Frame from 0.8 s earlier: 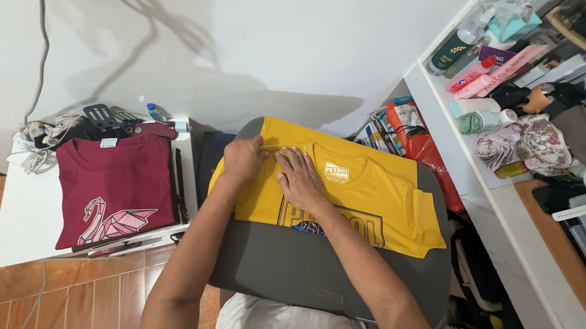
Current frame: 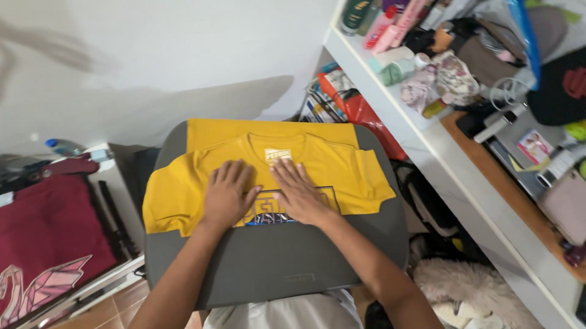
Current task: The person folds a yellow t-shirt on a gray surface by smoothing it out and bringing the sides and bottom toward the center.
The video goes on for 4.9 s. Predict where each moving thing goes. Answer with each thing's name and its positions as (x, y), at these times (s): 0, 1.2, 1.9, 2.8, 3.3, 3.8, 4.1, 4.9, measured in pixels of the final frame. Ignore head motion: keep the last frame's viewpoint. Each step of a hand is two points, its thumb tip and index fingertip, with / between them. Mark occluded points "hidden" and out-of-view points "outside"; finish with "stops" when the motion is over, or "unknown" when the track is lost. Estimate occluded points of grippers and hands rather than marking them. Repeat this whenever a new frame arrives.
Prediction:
left hand: (261, 189)/(252, 168) (313, 148)/(309, 138) (322, 152)/(317, 138) (347, 174)/(344, 148) (350, 178)/(345, 148) (324, 160)/(323, 137) (339, 182)/(340, 158) (325, 160)/(321, 139)
right hand: (276, 194)/(274, 166) (338, 145)/(342, 141) (347, 145)/(352, 145) (373, 162)/(384, 165) (382, 162)/(385, 158) (347, 182)/(363, 160) (341, 177)/(347, 156) (332, 143)/(338, 140)

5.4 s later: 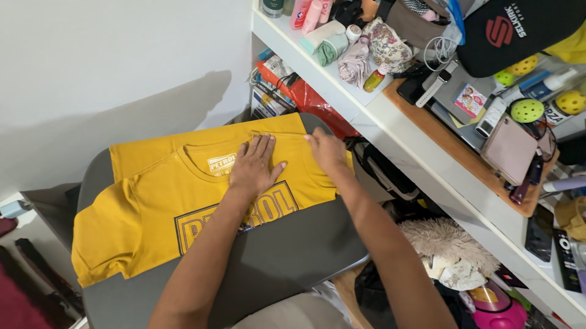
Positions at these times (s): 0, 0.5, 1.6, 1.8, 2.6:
yellow printed t-shirt: (226, 190) (227, 191) (231, 190) (232, 196) (237, 200)
left hand: (284, 163)/(271, 137) (279, 164)/(270, 139) (201, 197)/(176, 174) (180, 202)/(154, 180) (90, 250)/(90, 254)
right hand: (305, 136)/(315, 139) (282, 164)/(284, 145) (225, 191)/(226, 164) (210, 216)/(203, 184) (166, 220)/(151, 192)

